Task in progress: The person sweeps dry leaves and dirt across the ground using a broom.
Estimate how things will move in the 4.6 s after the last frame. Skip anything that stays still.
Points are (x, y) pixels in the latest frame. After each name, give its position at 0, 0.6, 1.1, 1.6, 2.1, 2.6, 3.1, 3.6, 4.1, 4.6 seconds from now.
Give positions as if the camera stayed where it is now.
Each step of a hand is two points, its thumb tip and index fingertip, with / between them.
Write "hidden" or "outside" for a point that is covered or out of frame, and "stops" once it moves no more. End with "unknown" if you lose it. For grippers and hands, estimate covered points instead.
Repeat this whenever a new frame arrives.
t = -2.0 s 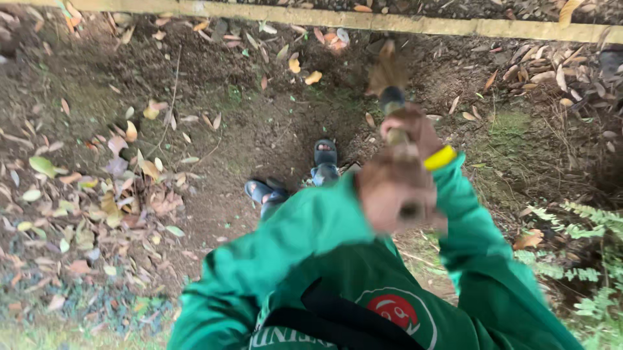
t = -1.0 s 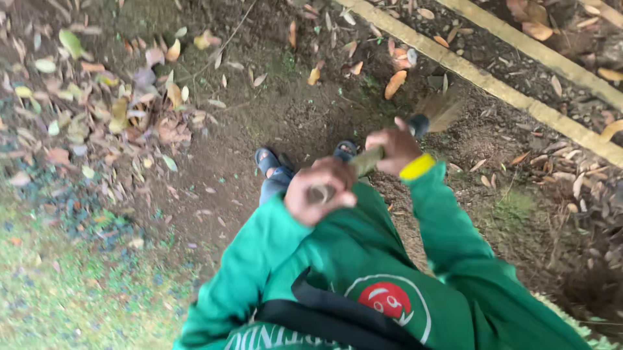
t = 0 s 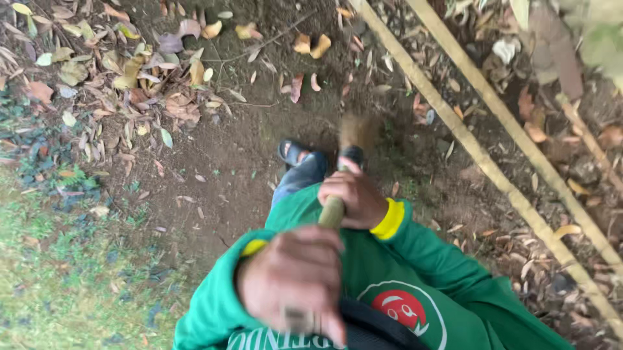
straw broom with bamboo handle: (343, 180) (281, 110) (180, 43) outside outside outside outside outside outside outside
left hand: (337, 339)/(314, 310) (250, 189)/(239, 177) (222, 101)/(198, 92) outside outside outside outside outside outside outside
right hand: (328, 213)/(329, 201) (291, 130)/(302, 123) (220, 67)/(224, 65) (187, 17)/(186, 14) outside outside outside outside outside outside

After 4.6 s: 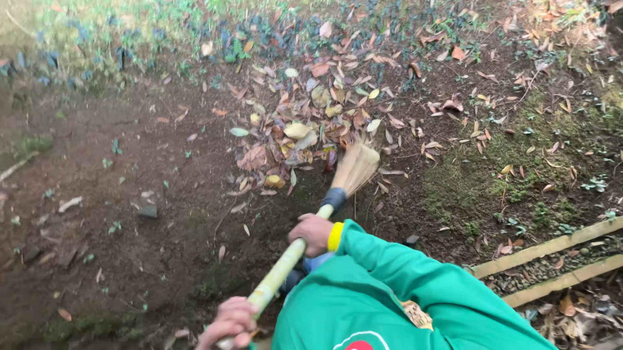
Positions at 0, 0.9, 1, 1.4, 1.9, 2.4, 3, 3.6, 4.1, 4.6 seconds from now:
straw broom with bamboo handle: (302, 243) (271, 279) (261, 275) (296, 223) (283, 195) (283, 200) (312, 165) (254, 137) (219, 81) (198, 28)
left hand: (248, 338)/(238, 326) outside outside (262, 273)/(259, 277) (313, 209)/(307, 218) (303, 243)/(301, 248) (267, 186)/(266, 197) (172, 151)/(173, 160) (187, 54)/(181, 54) outside
right hand: (306, 253)/(297, 249) (282, 292)/(278, 287) (263, 297)/(262, 288) (304, 231)/(295, 228) (279, 209)/(276, 204) (272, 226)/(279, 215) (316, 189)/(313, 182) (272, 156)/(271, 152) (233, 113)/(235, 106) (203, 79)/(210, 69)

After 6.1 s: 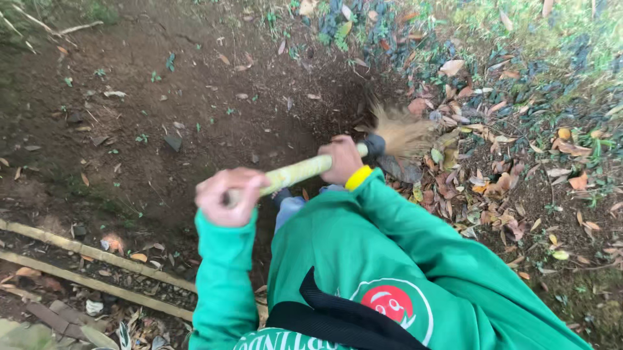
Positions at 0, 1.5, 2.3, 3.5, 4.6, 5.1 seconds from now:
straw broom with bamboo handle: (321, 163) (420, 144) (376, 206) (452, 324) outside outside
left hand: (261, 172)/(253, 182) (395, 227)/(369, 230) (408, 271)/(388, 282) outside outside outside
right hand: (322, 169)/(321, 164) (377, 140)/(396, 138) (344, 195)/(354, 188) (427, 303)/(422, 289) outside outside

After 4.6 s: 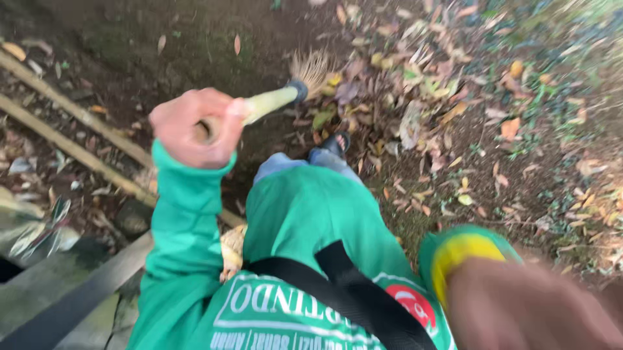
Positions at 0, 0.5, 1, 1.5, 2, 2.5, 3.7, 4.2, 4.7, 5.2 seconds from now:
straw broom with bamboo handle: (273, 100) (210, 168) (262, 183) (289, 182) (194, 196) (191, 227) (174, 134) (285, 49) outside outside
left hand: (239, 104)/(228, 112) (169, 256)/(162, 261) (204, 210)/(193, 213) (220, 195)/(216, 196) (199, 273)/(178, 278) (44, 315)/(40, 314) (65, 177)/(59, 177) (222, 43)/(211, 38) (267, 27)/(248, 6) outside
right hand: (376, 179)/(409, 142) (198, 173)/(220, 162) (282, 181)/(279, 175) (315, 182)/(309, 174) (203, 196)/(207, 186) (223, 215)/(223, 210) (205, 140)/(201, 135) (299, 80)/(297, 65) (235, 3)/(254, 0) outside

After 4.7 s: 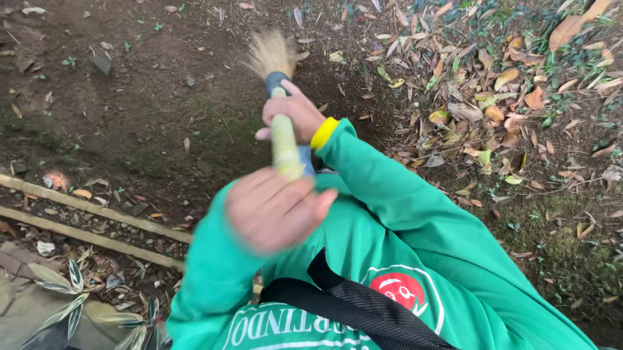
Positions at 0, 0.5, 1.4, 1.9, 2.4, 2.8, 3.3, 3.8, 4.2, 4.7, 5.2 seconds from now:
straw broom with bamboo handle: (282, 126) (253, 94) outside outside outside outside outside (455, 122) (479, 102) (535, 102) (593, 177)
left hand: (318, 205)/(303, 206) (72, 78)/(62, 79) outside outside outside outside outside (534, 85)/(537, 77) (478, 76)/(502, 67) outside (530, 205)/(549, 206)
right hand: (262, 138)/(275, 128) (261, 121)/(269, 110) outside outside (371, 12)/outside (426, 27)/(427, 14) (471, 18)/(487, 14) (415, 115)/(415, 122) (458, 102)/(461, 105) (476, 90)/(488, 97) (546, 145)/(557, 150)

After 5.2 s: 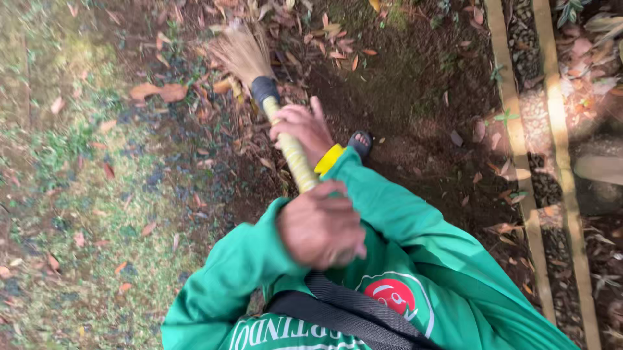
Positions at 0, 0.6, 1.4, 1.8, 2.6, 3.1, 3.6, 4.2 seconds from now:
straw broom with bamboo handle: (288, 141) (371, 74) outside outside outside outside outside outside
left hand: (361, 252)/(353, 245) (434, 132)/(418, 122) outside outside outside outside outside outside
right hand: (278, 143)/(277, 136) (347, 75)/(341, 71) outside outside outside outside outside outside

